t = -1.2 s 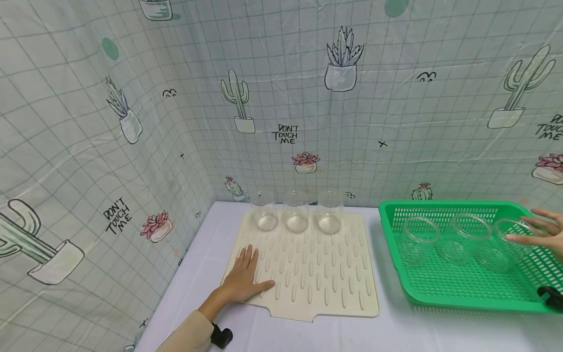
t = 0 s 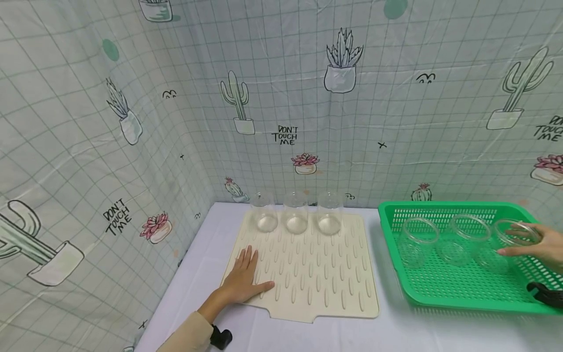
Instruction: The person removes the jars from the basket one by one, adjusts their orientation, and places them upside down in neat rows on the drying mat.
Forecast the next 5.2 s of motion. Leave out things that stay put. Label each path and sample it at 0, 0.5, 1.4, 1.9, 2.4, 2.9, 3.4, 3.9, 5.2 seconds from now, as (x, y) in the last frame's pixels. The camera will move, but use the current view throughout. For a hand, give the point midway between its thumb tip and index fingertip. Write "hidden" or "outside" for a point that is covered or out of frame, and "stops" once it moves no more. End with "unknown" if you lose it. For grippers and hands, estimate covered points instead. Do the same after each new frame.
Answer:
clear plastic jar: (505, 245) (506, 243) hidden hidden (531, 215) (503, 217) (451, 226) (411, 233) (360, 246)
left hand: (268, 264) (267, 264) (268, 263) (267, 263) (272, 258) (284, 251) (300, 234) (325, 229) (366, 239)

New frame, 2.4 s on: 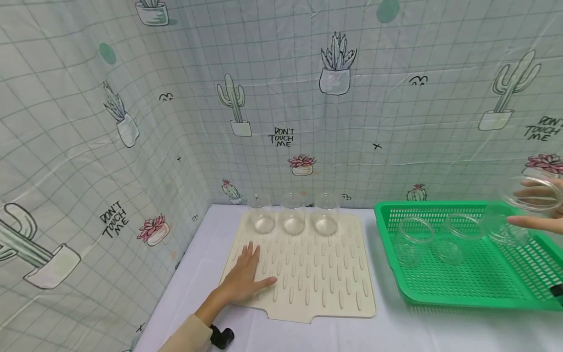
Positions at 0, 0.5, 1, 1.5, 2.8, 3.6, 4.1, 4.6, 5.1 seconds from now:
clear plastic jar: (519, 212) (488, 212) (437, 218) (400, 225) (352, 243) (350, 245) (353, 238) (352, 232) (356, 231)
left hand: (269, 259) (282, 252) (297, 234) (321, 229) (362, 239) (357, 243) (347, 237) (337, 231) (335, 228)
right hand: (512, 196) (480, 199) (434, 210) (393, 224) (353, 241) (351, 242) (361, 236) (381, 221) (378, 221)

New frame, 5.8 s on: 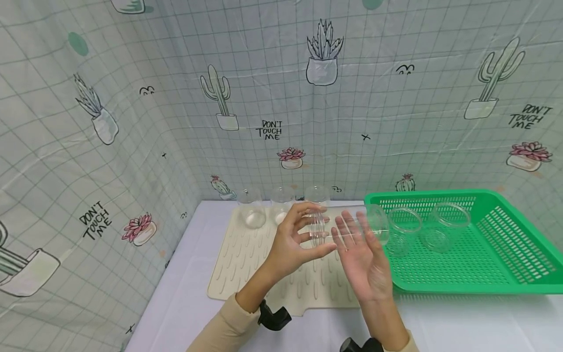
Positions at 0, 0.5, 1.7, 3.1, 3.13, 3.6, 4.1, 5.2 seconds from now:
clear plastic jar: (350, 227) (348, 228) (330, 224) (277, 231) (276, 231) (261, 237) (246, 239) (241, 237)
left hand: (327, 225) (326, 227) (274, 240) (245, 265) (245, 266) (245, 270) unknown
right hand: (364, 217) (363, 218) (342, 214) (286, 220) (285, 220) (265, 222) (248, 226) (241, 228)

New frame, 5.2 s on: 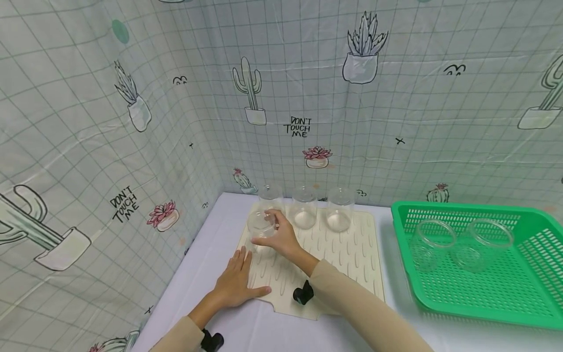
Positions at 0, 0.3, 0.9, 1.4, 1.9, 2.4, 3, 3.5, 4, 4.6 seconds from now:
right hand: (262, 224) (261, 225) (264, 224) (272, 213) (291, 198) (325, 192) (384, 180) (428, 182) (468, 190) (494, 205)

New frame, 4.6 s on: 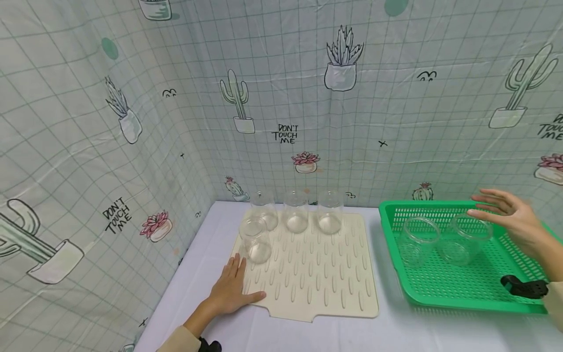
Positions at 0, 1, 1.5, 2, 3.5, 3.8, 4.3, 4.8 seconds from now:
clear plastic jar: (463, 239) (463, 239) (463, 239) (463, 239) (490, 223) (496, 219) (492, 216) (467, 213)
right hand: (473, 200) (466, 225) (458, 231) (457, 232) (481, 213) (486, 209) (481, 205) (457, 206)

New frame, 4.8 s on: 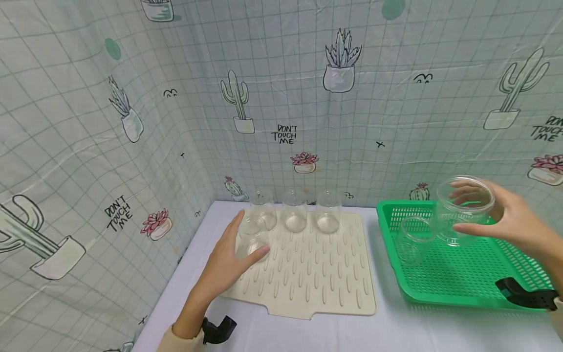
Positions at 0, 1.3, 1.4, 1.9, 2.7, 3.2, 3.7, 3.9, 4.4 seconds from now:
clear plastic jar: (461, 210) (367, 223) (363, 224) (353, 233) (352, 236) (357, 231) (361, 228) stops
left hand: (257, 226) (344, 219) (349, 220) (354, 225) (351, 230) (343, 226) stops
right hand: (452, 205) (365, 224) (362, 225) (354, 230) (352, 234) (369, 226) (387, 215) (384, 217) (376, 222)

